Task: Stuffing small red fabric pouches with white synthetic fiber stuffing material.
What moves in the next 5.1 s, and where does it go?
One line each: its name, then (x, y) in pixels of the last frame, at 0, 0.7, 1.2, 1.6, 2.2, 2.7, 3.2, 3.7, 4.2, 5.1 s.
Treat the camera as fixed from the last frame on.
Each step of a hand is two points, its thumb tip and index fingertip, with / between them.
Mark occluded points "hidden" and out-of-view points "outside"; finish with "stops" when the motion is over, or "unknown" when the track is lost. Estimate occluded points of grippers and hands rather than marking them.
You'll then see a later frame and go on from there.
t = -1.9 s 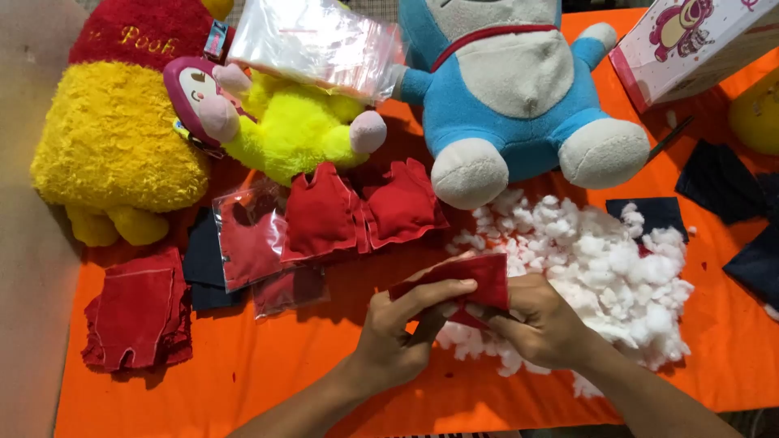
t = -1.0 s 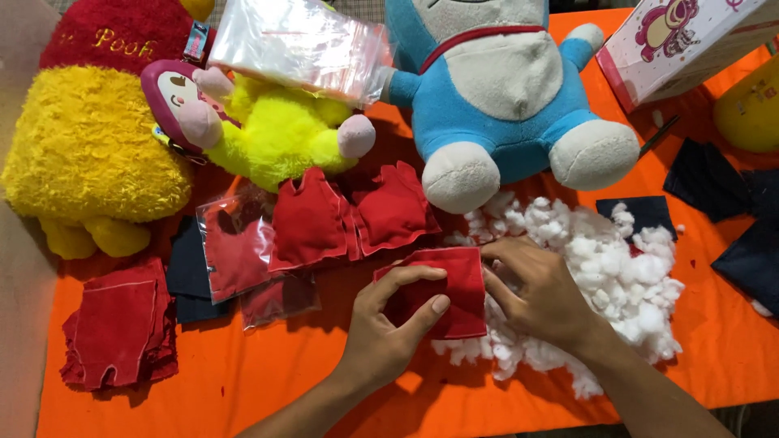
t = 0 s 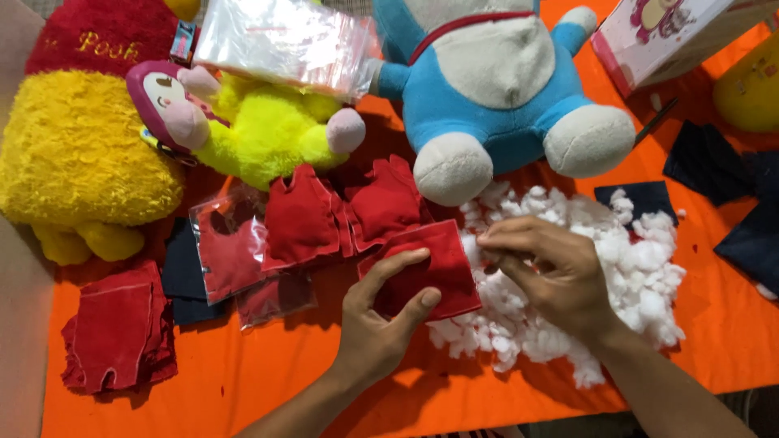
red fabric pouch: (424, 273) (422, 275) (430, 287) (432, 295) (417, 277) (418, 275) (421, 271) (427, 275) (431, 285) (412, 278)
left hand: (434, 290)/(426, 253) (434, 286)/(430, 256) (445, 295)/(447, 269) (447, 302)/(452, 276) (422, 283)/(417, 244) (422, 285)/(411, 243) (426, 278)/(421, 238) (434, 287)/(431, 247) (443, 297)/(443, 260) (428, 285)/(419, 256)
right hand: (486, 261)/(481, 241) (475, 267)/(476, 252) (477, 272)/(473, 260) (480, 259)/(484, 270) (489, 263)/(475, 251) (478, 259)/(475, 243) (471, 271)/(478, 234) (458, 300)/(438, 281) (462, 313)/(432, 285) (471, 261)/(464, 243)

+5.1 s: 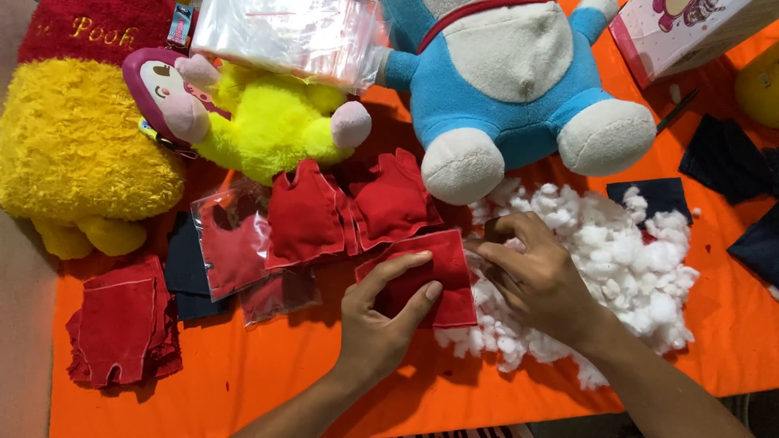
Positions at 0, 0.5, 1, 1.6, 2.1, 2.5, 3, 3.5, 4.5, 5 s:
red fabric pouch: (420, 280) (427, 284) (418, 277) (420, 279) (423, 278) (429, 282) (444, 314) (442, 315) (450, 333) (439, 330)
left hand: (436, 288)/(427, 257) (444, 290)/(437, 261) (434, 281)/(428, 254) (435, 281)/(434, 255) (437, 280)/(436, 256) (444, 286)/(444, 259) (447, 289)/(456, 267) (456, 291)/(454, 278) (460, 306)/(460, 313) (435, 294)/(439, 293)
right hand: (479, 262)/(473, 243) (492, 262)/(491, 250) (488, 262)/(481, 247) (482, 272)/(478, 261) (475, 276)/(480, 268) (483, 263)/(480, 240) (477, 278)/(469, 268) (468, 293)/(462, 270) (472, 256)/(469, 240) (508, 234)/(503, 222)

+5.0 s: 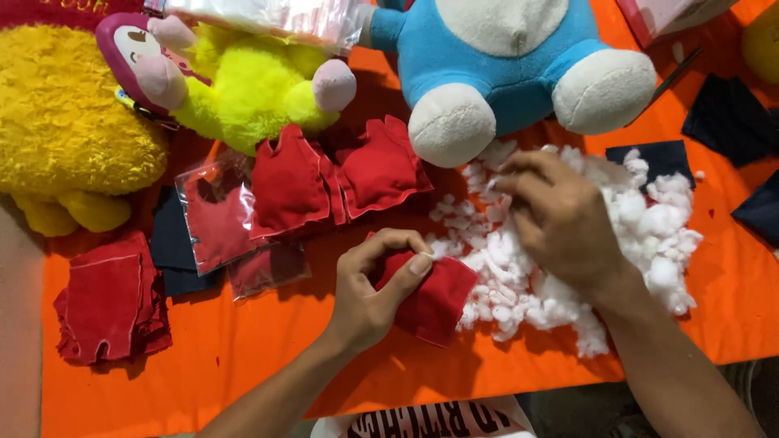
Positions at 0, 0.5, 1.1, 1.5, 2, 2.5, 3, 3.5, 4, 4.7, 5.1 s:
red fabric pouch: (428, 294) (431, 278) (430, 262) (409, 247) (412, 241) (422, 229) (430, 235) (442, 252) (440, 234) (441, 249) (431, 225)
left hand: (424, 258)/(429, 257) (449, 265)/(450, 251) (451, 272)/(439, 228) (415, 231)/(396, 191) (432, 244)/(410, 200) (437, 258)/(437, 227) (439, 260)/(449, 234) (461, 289)/(470, 255) (433, 259)/(429, 229) (447, 278)/(448, 235) (426, 253)/(439, 218)
right hand: (502, 198)/(496, 185) (470, 256)/(459, 242) (487, 217)/(501, 202) (472, 236)/(470, 236) (463, 243)/(460, 240) (476, 248)/(455, 226) (467, 252)/(459, 228) (454, 271)/(421, 242) (464, 262)/(454, 234) (451, 287)/(424, 255) (479, 260)/(455, 226)

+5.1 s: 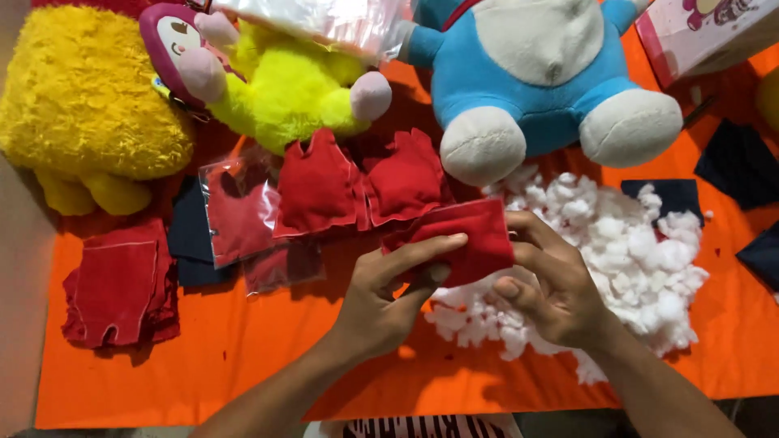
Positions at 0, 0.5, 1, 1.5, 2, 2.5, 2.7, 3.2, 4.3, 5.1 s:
red fabric pouch: (453, 245) (457, 260) (456, 271) (462, 276) (459, 275) (446, 267) (432, 263) (441, 272) (434, 268) (430, 260)
left hand: (446, 271)/(462, 238) (452, 282)/(465, 253) (451, 290)/(462, 256) (463, 300)/(474, 265) (467, 293)/(477, 259) (429, 269)/(438, 232) (428, 265)/(424, 224) (438, 271)/(438, 244) (440, 276)/(445, 252) (435, 266)/(435, 246)
right hand: (499, 282)/(475, 247) (487, 299)/(469, 282) (465, 318)/(476, 321) (466, 320)/(493, 323) (464, 337)/(486, 328) (497, 249)/(491, 224) (477, 268)/(480, 258) (480, 265)/(477, 245) (481, 256)/(478, 244) (495, 243)/(489, 230)

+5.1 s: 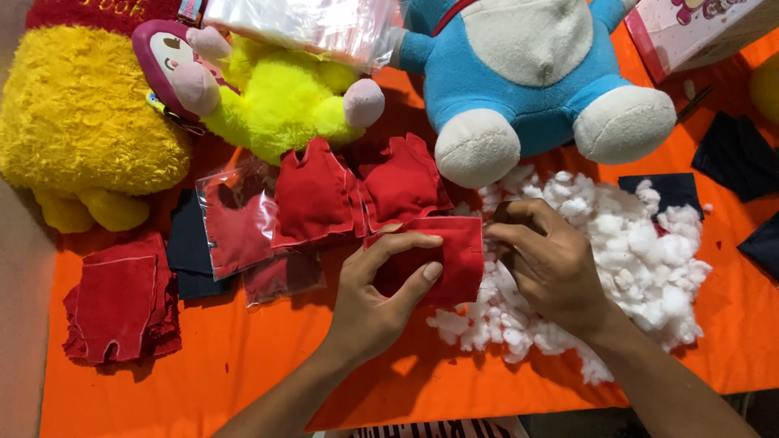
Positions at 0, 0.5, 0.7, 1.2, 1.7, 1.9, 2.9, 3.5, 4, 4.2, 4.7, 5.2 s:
left hand: (437, 266)/(436, 245) (434, 260)/(433, 235) (432, 262)/(430, 231) (450, 276)/(430, 228) (452, 278)/(435, 241) (452, 281)/(440, 244) (458, 287)/(451, 250) (452, 282)/(442, 249) (458, 285)/(451, 251) (451, 278)/(441, 246) (459, 287)/(450, 254) (456, 281)/(449, 251)
right hand: (497, 241)/(490, 228) (511, 222)/(496, 214) (514, 242)/(490, 222) (490, 261)/(474, 254) (490, 285)/(470, 266) (482, 288)/(462, 269) (481, 304)/(453, 276) (485, 293)/(472, 261) (476, 295)/(467, 269) (474, 281)/(471, 254) (480, 297)/(469, 295) (475, 301)/(476, 276)

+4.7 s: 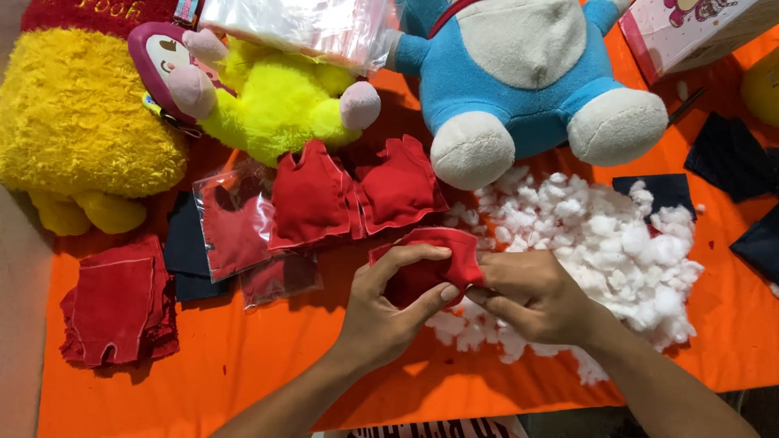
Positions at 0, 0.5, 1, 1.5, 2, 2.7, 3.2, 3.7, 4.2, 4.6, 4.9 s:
red fabric pouch: (430, 266) (434, 265) (431, 266) (446, 274) (428, 259) (435, 265) (439, 269) (443, 273) (451, 274) (444, 268) (446, 268)
left hand: (455, 287)/(446, 254) (451, 281)/(444, 252) (449, 283)/(440, 254) (464, 296)/(458, 264) (438, 268)/(430, 238) (445, 273)/(440, 246) (450, 278)/(446, 249) (459, 286)/(454, 257) (461, 291)/(463, 258) (453, 287)/(458, 259) (452, 286)/(457, 258)
right hand: (476, 297)/(465, 295) (471, 301)/(471, 277) (484, 303)/(471, 282) (469, 322)/(459, 306) (504, 274)/(502, 253) (505, 266)/(497, 249) (489, 270)/(491, 254) (468, 313)/(441, 260) (468, 321)/(441, 294) (470, 308)/(456, 291) (477, 295)/(464, 274)

